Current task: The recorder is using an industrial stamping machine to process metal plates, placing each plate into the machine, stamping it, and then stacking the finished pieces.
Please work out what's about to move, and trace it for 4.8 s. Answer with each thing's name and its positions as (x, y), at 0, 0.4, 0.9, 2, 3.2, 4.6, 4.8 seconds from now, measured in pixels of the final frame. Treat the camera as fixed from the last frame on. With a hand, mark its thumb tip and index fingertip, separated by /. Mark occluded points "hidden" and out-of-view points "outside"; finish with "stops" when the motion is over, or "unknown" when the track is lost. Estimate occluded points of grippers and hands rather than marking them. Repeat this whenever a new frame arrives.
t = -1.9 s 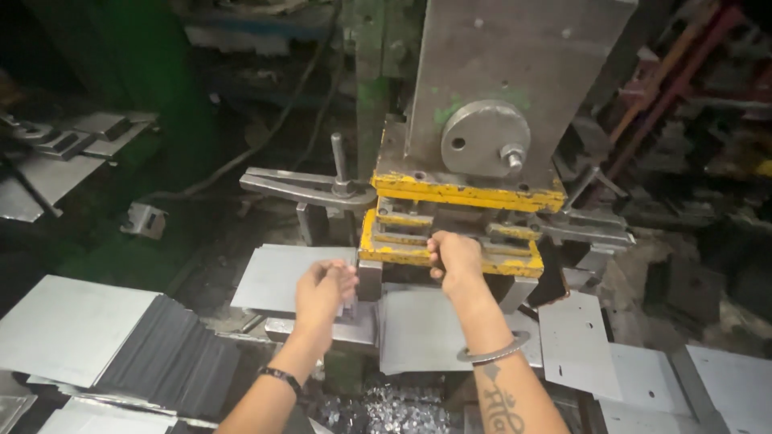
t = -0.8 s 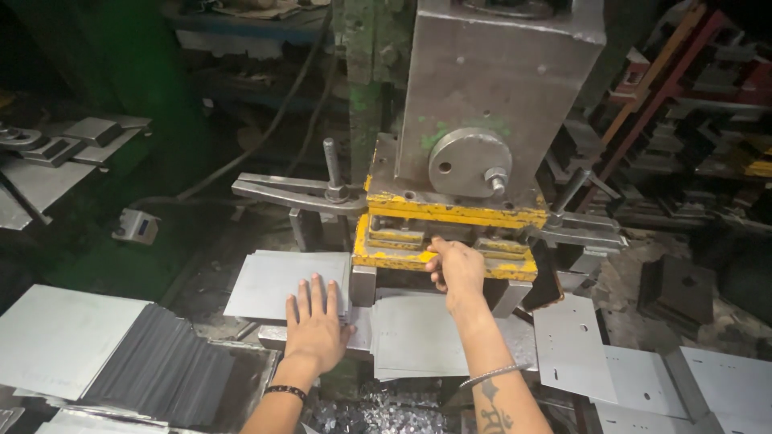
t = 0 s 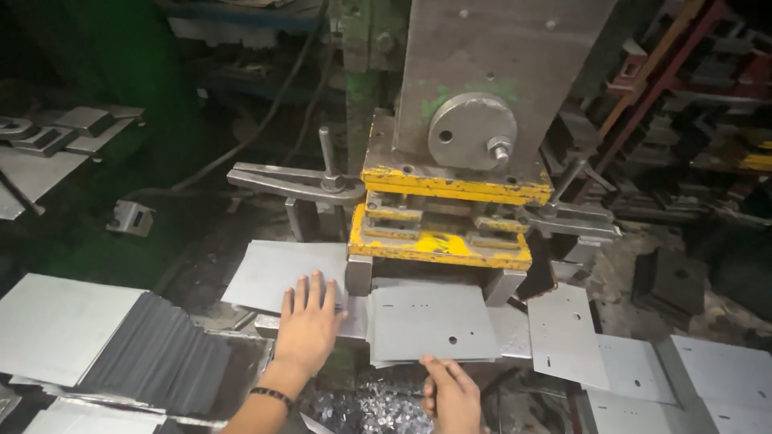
grey rectangular metal plate: (285, 275) (309, 266) (442, 262) (443, 230) (439, 292) (423, 324) (423, 324)
grey rectangular metal plate: hidden hidden (291, 274) (291, 274) (291, 274) (443, 230) (440, 226)
left hand: (343, 317)/(327, 280) (296, 257)/(300, 251) (377, 265)/(387, 261) (356, 314)/(331, 269) (337, 315)/(326, 280) (355, 259)/(364, 256) (327, 260)/(335, 261)
right hand: (430, 360)/(428, 367) (425, 373)/(420, 401) (434, 294)/(426, 294) (435, 232)/(432, 237) (442, 330)/(445, 343) (428, 236)/(425, 237) (426, 231)/(424, 231)

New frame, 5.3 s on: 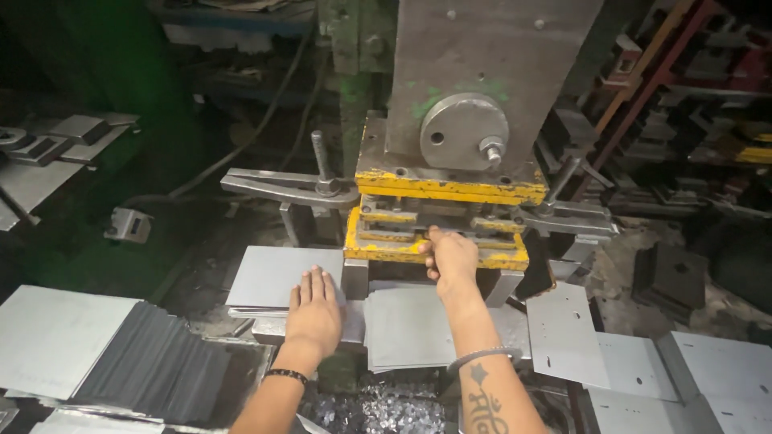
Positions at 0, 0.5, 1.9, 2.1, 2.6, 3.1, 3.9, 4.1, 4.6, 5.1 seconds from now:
grey rectangular metal plate: (439, 227) (438, 226) (434, 318) (435, 320) (419, 325) stops
grey rectangular metal plate: (283, 277) (283, 277) (283, 277) (287, 275) (366, 277) (435, 248) (440, 228) (436, 228) (436, 233) (437, 243)
left hand: (338, 309)/(321, 271) (340, 307)/(321, 273) (343, 313)/(325, 276) (332, 312)/(323, 279) (292, 235)/(303, 240) (373, 260)/(379, 258) (345, 311)/(322, 273) stops
right hand: (433, 229)/(431, 237) (434, 228)/(429, 238) (437, 350)/(435, 361) (439, 349)/(432, 365) (409, 366)/(398, 371) (437, 270)/(430, 277) (438, 227)/(433, 235) (437, 225)/(430, 232) (435, 227)/(428, 236) (437, 253)/(441, 263)

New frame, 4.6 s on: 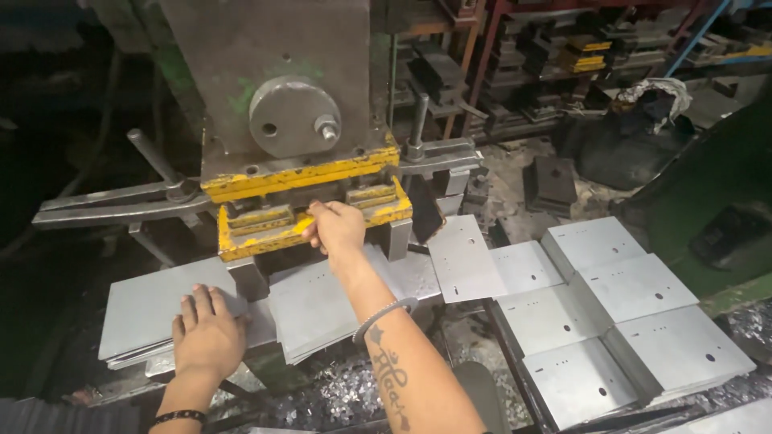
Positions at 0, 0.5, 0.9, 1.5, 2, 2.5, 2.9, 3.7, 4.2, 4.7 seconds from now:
grey rectangular metal plate: (316, 209) (316, 219) (331, 295) (326, 302) (326, 302) (326, 302) (326, 302) (326, 302) hidden hidden
grey rectangular metal plate: (166, 306) (166, 306) (159, 307) (319, 282) (315, 213) (304, 209) (303, 199) (297, 197) (292, 299) (262, 317)
grey rectangular metal plate: hidden hidden hidden (161, 306) (161, 306) (161, 306) (161, 306) (161, 306) (162, 308) (128, 299)
left hand: (245, 317)/(209, 287) (246, 321)/(209, 291) (232, 328)/(204, 301) (221, 264)/(251, 261) (242, 259)/(252, 247) (200, 274)/(191, 267) (253, 317)/(203, 284) (254, 317)/(203, 285) (243, 334)/(204, 298) (188, 303)/(177, 296)
right hand: (313, 204)/(309, 215) (318, 229)/(325, 238) (343, 325)/(345, 333) (308, 343)/(300, 330) (314, 213)/(309, 221) (312, 203)/(313, 214) (315, 201)/(316, 212) (320, 201)/(322, 205) (351, 317)/(352, 329) (350, 328)/(350, 357)

